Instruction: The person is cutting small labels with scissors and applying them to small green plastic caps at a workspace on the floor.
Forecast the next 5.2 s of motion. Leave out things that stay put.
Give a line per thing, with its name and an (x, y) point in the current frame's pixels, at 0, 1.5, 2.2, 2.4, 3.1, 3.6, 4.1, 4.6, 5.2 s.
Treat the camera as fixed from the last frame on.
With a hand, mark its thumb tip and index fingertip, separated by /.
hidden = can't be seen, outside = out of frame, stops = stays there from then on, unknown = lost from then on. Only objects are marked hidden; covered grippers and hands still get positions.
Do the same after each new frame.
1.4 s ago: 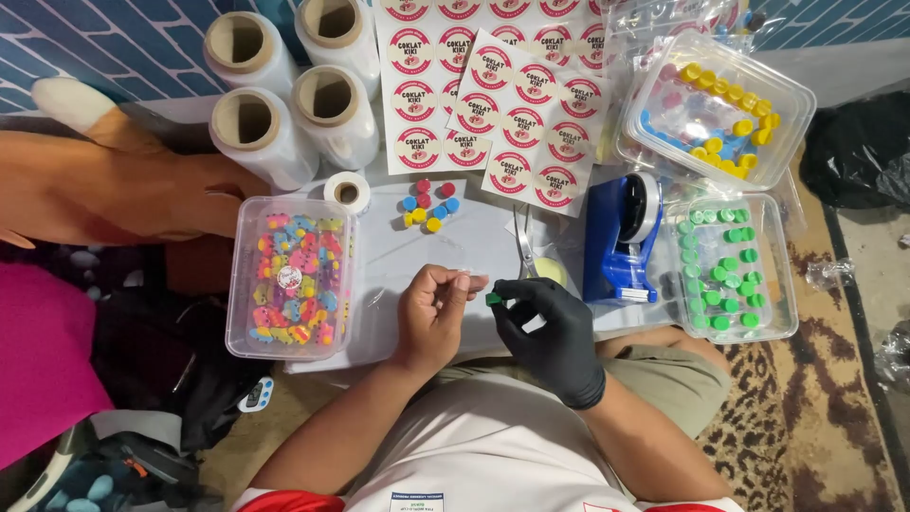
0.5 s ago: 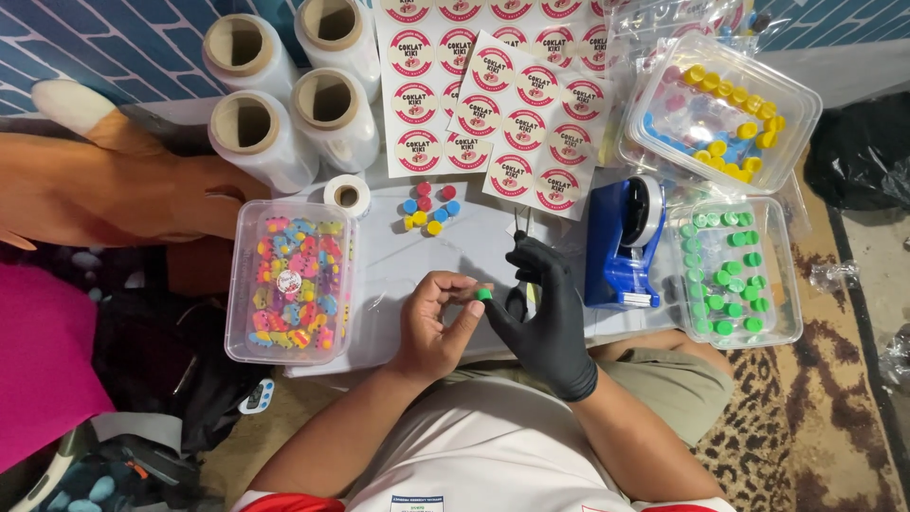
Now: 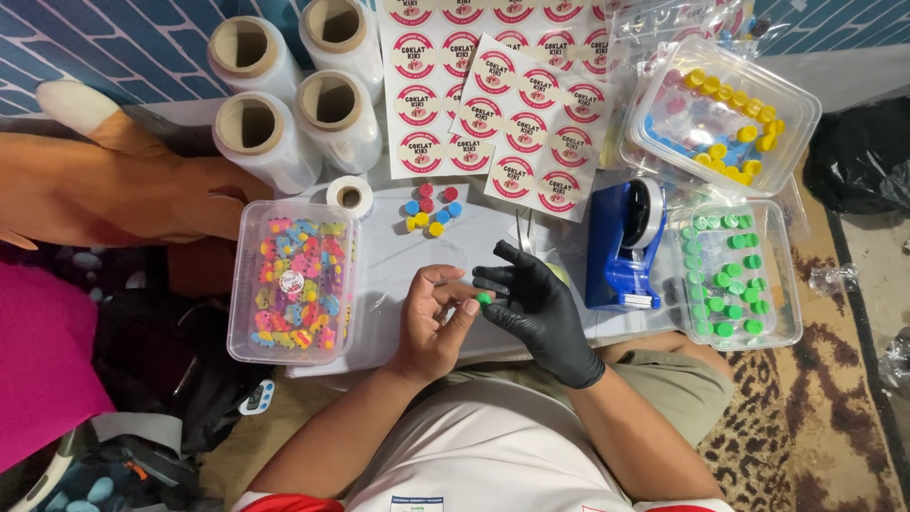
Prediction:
left hand: (473, 304)/(461, 276) (480, 310)/(461, 276) (480, 306)/(463, 270) (481, 304)/(470, 267) (473, 296)/(452, 270) (481, 306)/(468, 286) (491, 326)/(489, 297) (485, 337)/(477, 298) (490, 307)/(483, 293)
right hand: (488, 310)/(504, 247) (505, 316)/(520, 250) (488, 310)/(514, 251) (489, 308)/(512, 253) (488, 309)/(507, 261) (488, 298)/(510, 264) (496, 300)/(513, 262) (503, 294)/(515, 263) (496, 296)/(514, 269)

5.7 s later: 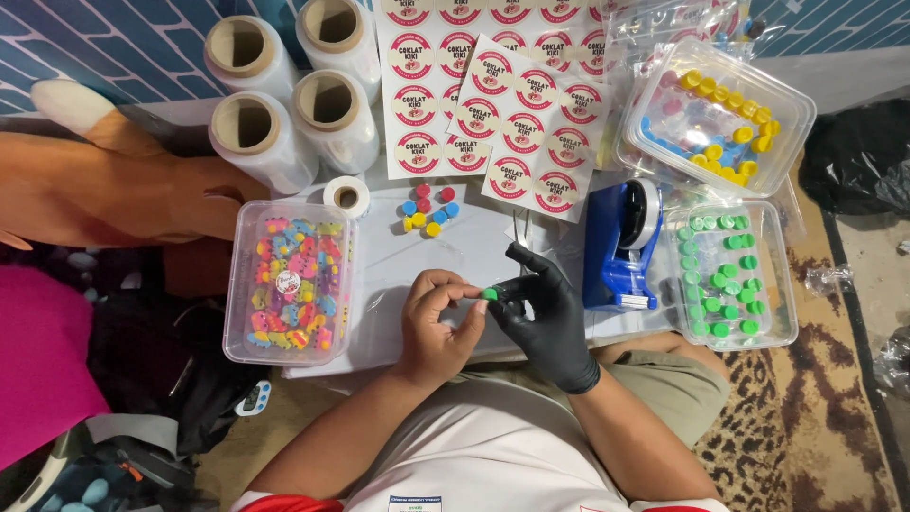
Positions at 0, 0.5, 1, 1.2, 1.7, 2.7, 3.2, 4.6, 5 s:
small green plastic cap: (489, 294) (505, 285) (504, 285) (500, 285) (495, 284) (501, 288) (498, 295) stops
right hand: (489, 306)/(508, 248) (506, 290)/(528, 245) (504, 286)/(527, 246) (500, 291)/(522, 250) (494, 287)/(517, 265) (503, 294)/(512, 267) (499, 297)/(507, 267) (503, 297)/(502, 272) (503, 296)/(501, 274)

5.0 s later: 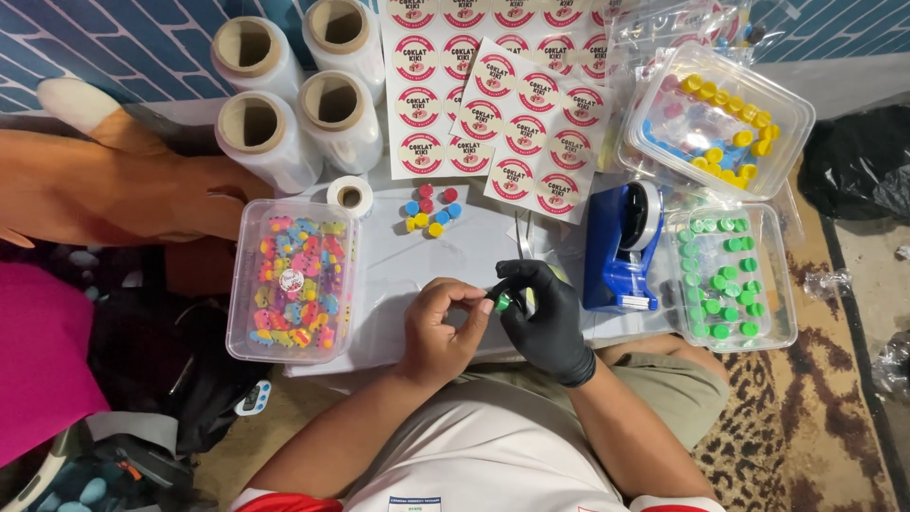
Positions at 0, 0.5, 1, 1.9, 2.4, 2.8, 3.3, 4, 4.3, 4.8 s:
small green plastic cap: (502, 302) (502, 300) (487, 296) (476, 289) (473, 285) (476, 284) (480, 285) (472, 282) (479, 292) (490, 296)
left hand: (489, 300)/(480, 294) (500, 308)/(493, 300) (484, 299)/(480, 297) (470, 294)/(469, 295) (466, 290)/(466, 293) (471, 287)/(468, 289) (477, 291)/(472, 288) (462, 286)/(469, 287) (470, 292)/(476, 294) (485, 297)/(483, 299)
right hand: (505, 297)/(503, 274) (510, 302)/(498, 268) (496, 306)/(497, 265) (490, 295)/(489, 301) (491, 293)/(493, 304) (492, 295)/(494, 304) (500, 304)/(485, 298) (506, 320)/(496, 299) (494, 299)/(496, 280) (496, 291)/(498, 292)

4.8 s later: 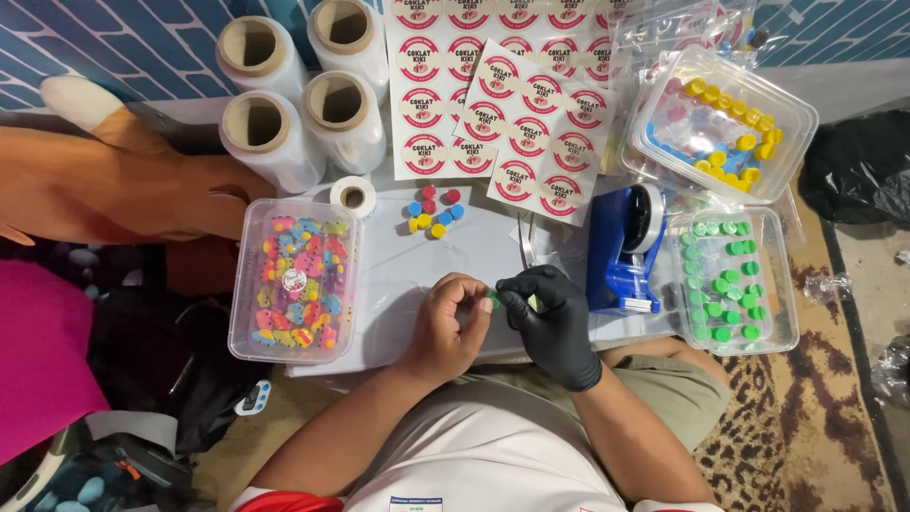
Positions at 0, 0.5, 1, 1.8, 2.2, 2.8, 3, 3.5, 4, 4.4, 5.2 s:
small green plastic cap: (492, 297) (489, 292) (482, 290) (484, 295) (495, 293) (508, 321) (503, 318) (500, 314) (508, 323) stops
left hand: (488, 298)/(486, 300) (484, 298)/(483, 297) (483, 299)/(478, 299) (480, 298)/(480, 296) (494, 301)/(480, 304) (510, 325)/(518, 302) (505, 323)/(508, 310) (506, 319)/(510, 298) (514, 330)/(520, 310) (520, 337)/(522, 306) (513, 327)/(518, 305)
right hand: (498, 292)/(500, 293) (499, 297)/(492, 293) (500, 315)/(484, 293) (495, 300)/(494, 284) (502, 294)/(497, 283) (512, 314)/(510, 319) (510, 317)/(506, 316) (507, 311)/(502, 319) (515, 323)/(513, 330) (520, 326)/(519, 332) (512, 323)/(513, 325)

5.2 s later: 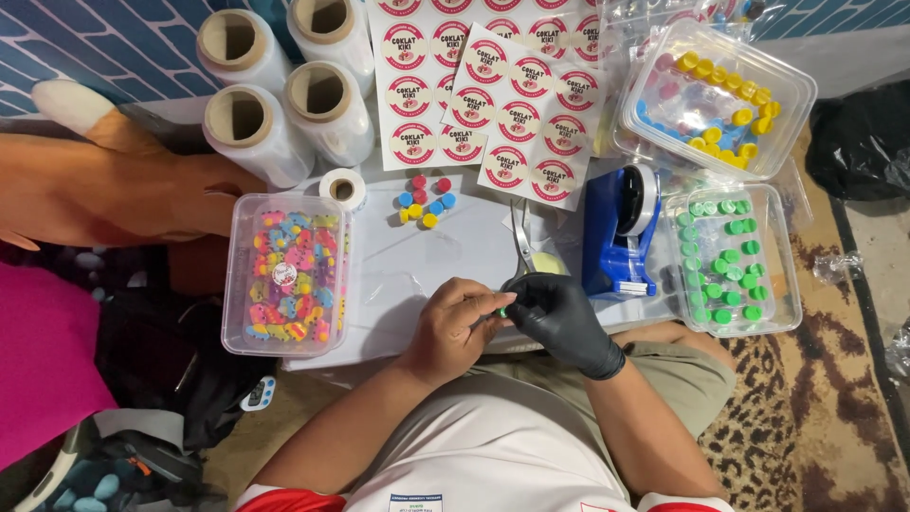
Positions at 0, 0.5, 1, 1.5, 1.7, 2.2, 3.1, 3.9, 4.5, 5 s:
small green plastic cap: (500, 311) (499, 308) (499, 312) (507, 311) (508, 305) (516, 306) (523, 312) stops
strip of clear tape: hidden hidden hidden hidden hidden hidden hidden (658, 292) (652, 316) (633, 319)
right hand: (509, 310)/(510, 311) (510, 308)/(512, 308) (509, 312)/(514, 310) (512, 312)/(517, 313) (526, 315)/(521, 306) (685, 301)/(686, 291) (667, 292)/(666, 292) (667, 310)/(687, 317) (656, 313)/(674, 335) (625, 326)/(643, 336)

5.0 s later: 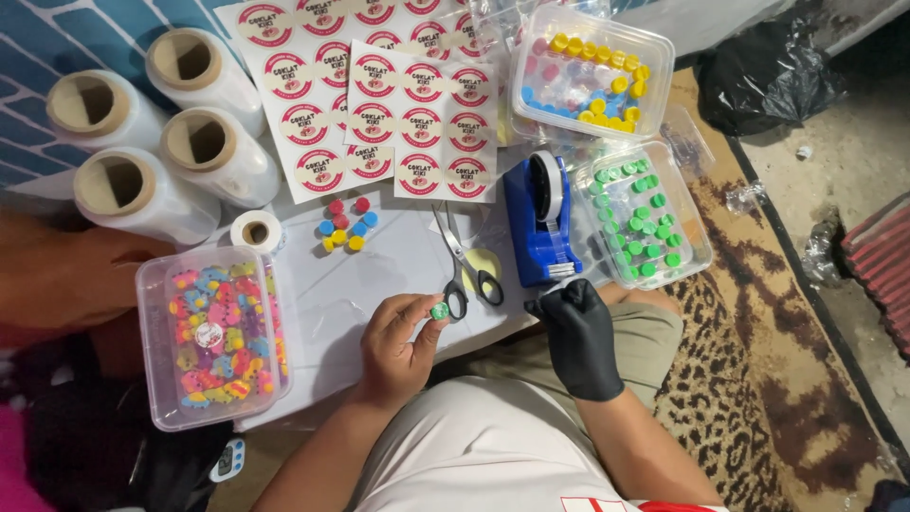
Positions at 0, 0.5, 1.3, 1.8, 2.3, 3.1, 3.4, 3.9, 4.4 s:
small green plastic cap: (439, 310) (434, 311) (437, 318) (437, 319) (428, 315) (425, 312) (403, 288) (369, 252) (354, 240)
strip of clear tape: (552, 289) (465, 309) hidden hidden hidden hidden hidden hidden hidden
left hand: (445, 317)/(441, 295) (434, 320)/(434, 296) (435, 324)/(439, 303) (438, 324)/(436, 308) (433, 321)/(424, 300) (426, 330)/(420, 330) (429, 335)/(420, 338) (415, 412)/(401, 399) (386, 404)/(376, 409)
right hand: (547, 296)/(564, 302) (452, 317)/(489, 321) (453, 319)/(477, 308) (449, 321)/(462, 309) (452, 290)/(441, 294) (422, 325)/(416, 312) (419, 331)/(412, 315) (382, 267)/(371, 242) (384, 256)/(376, 234)

